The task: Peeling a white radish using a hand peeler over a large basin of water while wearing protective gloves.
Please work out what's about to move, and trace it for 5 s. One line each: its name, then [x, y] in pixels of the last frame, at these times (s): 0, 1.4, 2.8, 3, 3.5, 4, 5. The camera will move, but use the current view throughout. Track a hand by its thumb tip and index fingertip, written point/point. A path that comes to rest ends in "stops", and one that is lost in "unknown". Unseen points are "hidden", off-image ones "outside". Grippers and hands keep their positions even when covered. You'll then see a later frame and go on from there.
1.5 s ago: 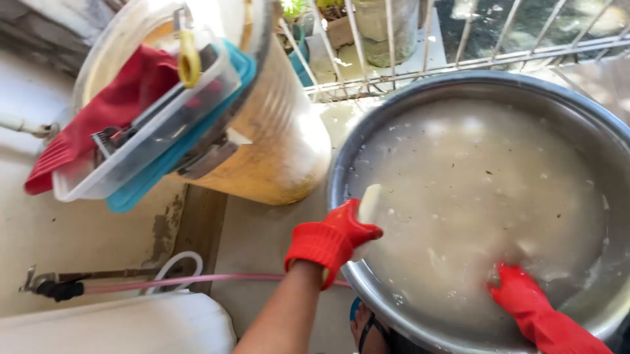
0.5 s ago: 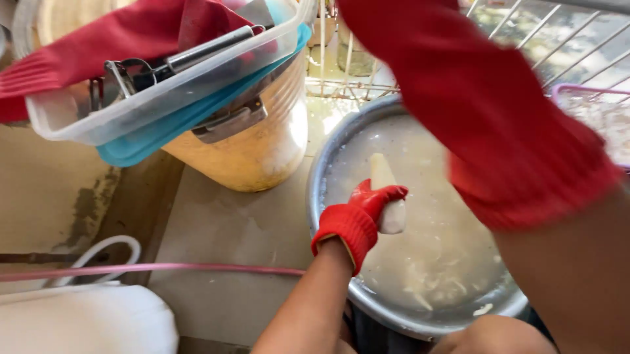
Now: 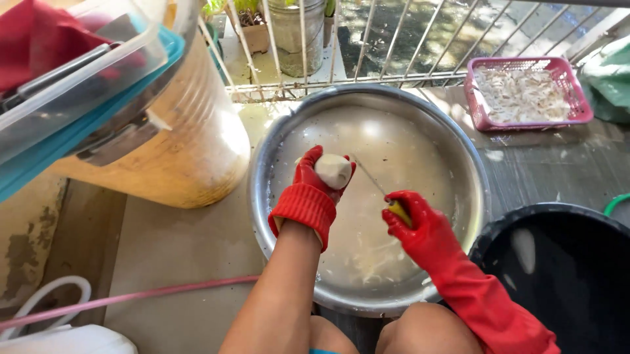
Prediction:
yellow-handled peeler: [382, 192] [372, 198] [372, 211] [396, 205] [394, 207] [407, 174] [390, 226]
tapered white radish: [332, 170] [341, 174] [344, 183] [359, 176] [380, 198] [390, 210] [355, 203]
left hand: [320, 149]/[321, 158] [330, 161]/[329, 170] [332, 160]/[339, 172] [348, 149]/[366, 160] [377, 177]/[388, 188] [396, 231]/[397, 191] [369, 219]/[352, 191]
right hand: [381, 212]/[386, 192] [380, 212]/[388, 203] [388, 223]/[387, 214] [407, 224]/[406, 211] [411, 228]/[414, 212] [420, 202]/[428, 186] [401, 240]/[406, 246]

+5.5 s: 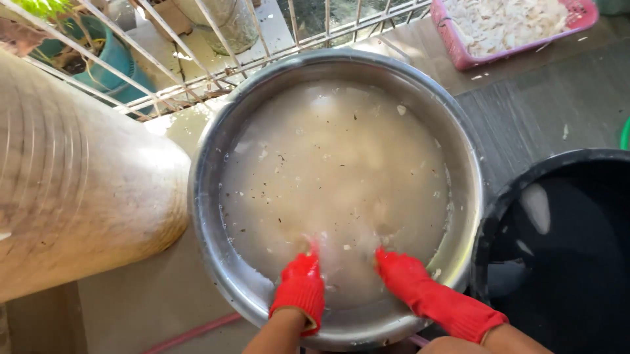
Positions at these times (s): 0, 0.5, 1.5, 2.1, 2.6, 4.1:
yellow-handled peeler: [366, 204] [350, 186] [400, 220] [354, 233] [360, 207] [356, 203]
tapered white radish: [318, 185] [316, 151] [293, 130] [325, 214] [332, 232] [329, 254]
left hand: [311, 287]/[311, 237] [320, 195]/[326, 172] [300, 150]/[282, 131] [339, 234]/[327, 208] [341, 252]/[332, 228] [321, 243]/[339, 241]
right hand: [381, 266]/[386, 261] [363, 209]/[359, 200] [413, 241]/[416, 220] [374, 247]/[367, 233] [377, 230]/[374, 209] [368, 231]/[365, 211]

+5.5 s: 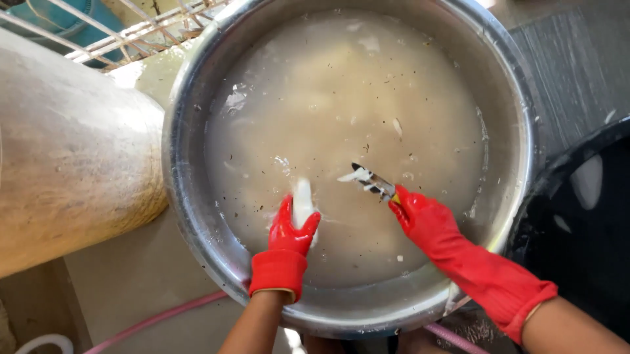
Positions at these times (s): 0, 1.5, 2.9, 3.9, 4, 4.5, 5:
yellow-handled peeler: [378, 185] [359, 211] [389, 191] [365, 200] [351, 230] [352, 254] [362, 216]
tapered white radish: [302, 205] [330, 220] [326, 246] [334, 238] [336, 237] [335, 234] [335, 206]
left hand: [318, 213]/[296, 196] [309, 203]/[342, 195] [330, 231]/[341, 217] [339, 244]/[346, 211] [336, 245]/[344, 212] [334, 248]/[343, 208] [332, 252]/[336, 219]
right hand: [391, 207]/[394, 190] [374, 237]/[375, 215] [396, 219]/[397, 205] [389, 225]/[387, 199] [381, 247]/[373, 221] [381, 272]/[369, 250] [380, 234]/[379, 219]

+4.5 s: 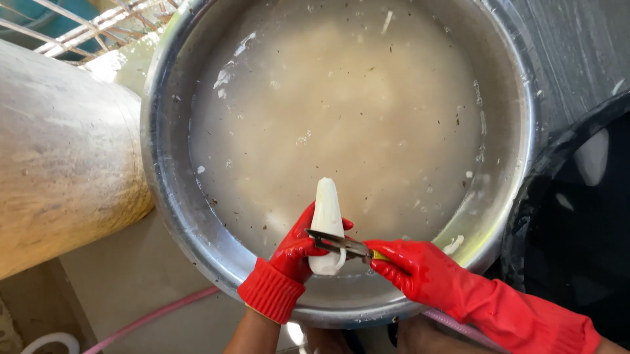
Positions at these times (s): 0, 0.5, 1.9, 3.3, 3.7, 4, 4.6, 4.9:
yellow-handled peeler: [346, 246] [357, 205] [389, 183] [340, 222] [357, 199] [360, 201] [382, 193] [386, 184]
tapered white radish: [327, 226] [328, 196] [319, 225] [328, 212] [330, 215] [325, 212] [317, 264] [329, 242]
left hand: [326, 242]/[335, 198] [326, 244]/[331, 210] [313, 204]/[337, 206] [311, 200]/[337, 206] [321, 205]/[335, 193] [313, 197]/[333, 201] [323, 219]/[339, 213] [324, 225]/[349, 224]
right hand: [377, 262]/[364, 241] [376, 223]/[374, 208] [403, 212]/[404, 198] [364, 237]/[365, 222] [374, 230]/[371, 213] [377, 221]/[377, 207] [395, 215]/[397, 201] [397, 210]/[401, 198]

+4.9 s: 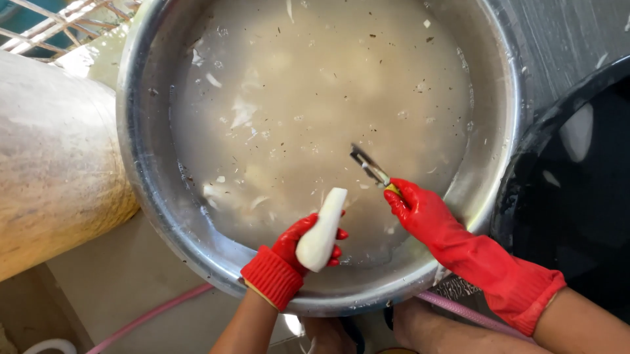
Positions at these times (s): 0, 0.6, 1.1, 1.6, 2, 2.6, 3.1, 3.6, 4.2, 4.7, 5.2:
yellow-handled peeler: [374, 171] [388, 176] [378, 183] [393, 176] [393, 175] [393, 173] [391, 175] [317, 207] [318, 211] [349, 162] [347, 169]
tapered white radish: [321, 232] [330, 194] [599, 179] [524, 204] stops
knobbly white radish: hidden hidden hidden hidden hidden [306, 250] [288, 225] [314, 224] [320, 211] [326, 202] [329, 199]
left hand: [314, 216]/[339, 213] [342, 207]/[334, 167] [576, 195]/[582, 164] [274, 129]/[252, 102] [266, 216]/[266, 181] [321, 237]/[298, 223] [289, 235]/[279, 221] [322, 235]/[318, 213] [334, 237]/[325, 216] [339, 239]/[317, 214] [336, 249]/[314, 217]
right hand: [386, 197]/[391, 184] [406, 200]/[411, 178] [420, 181]/[413, 190] [408, 203]/[415, 179] [407, 206]/[413, 179] [406, 207]/[414, 184] [403, 203]/[411, 182] [344, 219]/[345, 203] [347, 218]/[347, 205] [361, 188]/[364, 174] [362, 190]/[369, 180]

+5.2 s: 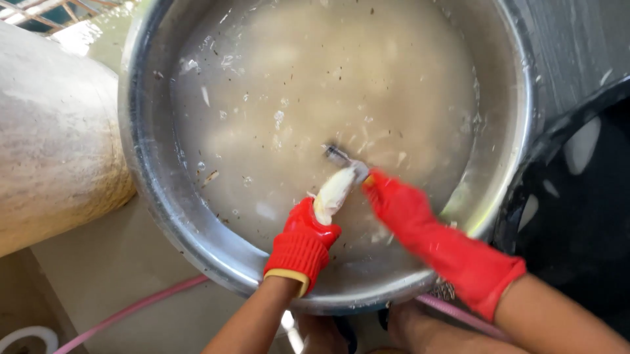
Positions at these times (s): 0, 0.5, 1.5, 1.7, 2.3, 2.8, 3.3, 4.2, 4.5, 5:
yellow-handled peeler: [350, 165] [343, 180] [344, 213] [362, 175] [347, 210] [350, 209] [329, 188] [324, 190] [331, 182] [355, 170]
knobbly white radish: [333, 196] [333, 195] [319, 192] [319, 197] [324, 192] [323, 186] [334, 191] [337, 186] [338, 186] [336, 193]
left hand: [339, 247]/[316, 213] [335, 232]/[327, 210] [312, 206]/[319, 188] [312, 206]/[323, 198] [310, 198]/[319, 193] [314, 192]/[319, 182] [341, 225]/[335, 195] [340, 234]/[322, 197] [348, 221]/[324, 190] [342, 219]/[328, 202]
right hand: [365, 187]/[372, 178] [365, 199]/[369, 181] [360, 231]/[358, 219] [373, 204]/[379, 186] [364, 226]/[363, 216] [368, 225]/[365, 213] [357, 201]/[359, 187] [352, 202]/[360, 194] [358, 200]/[365, 190] [368, 195]/[372, 189]

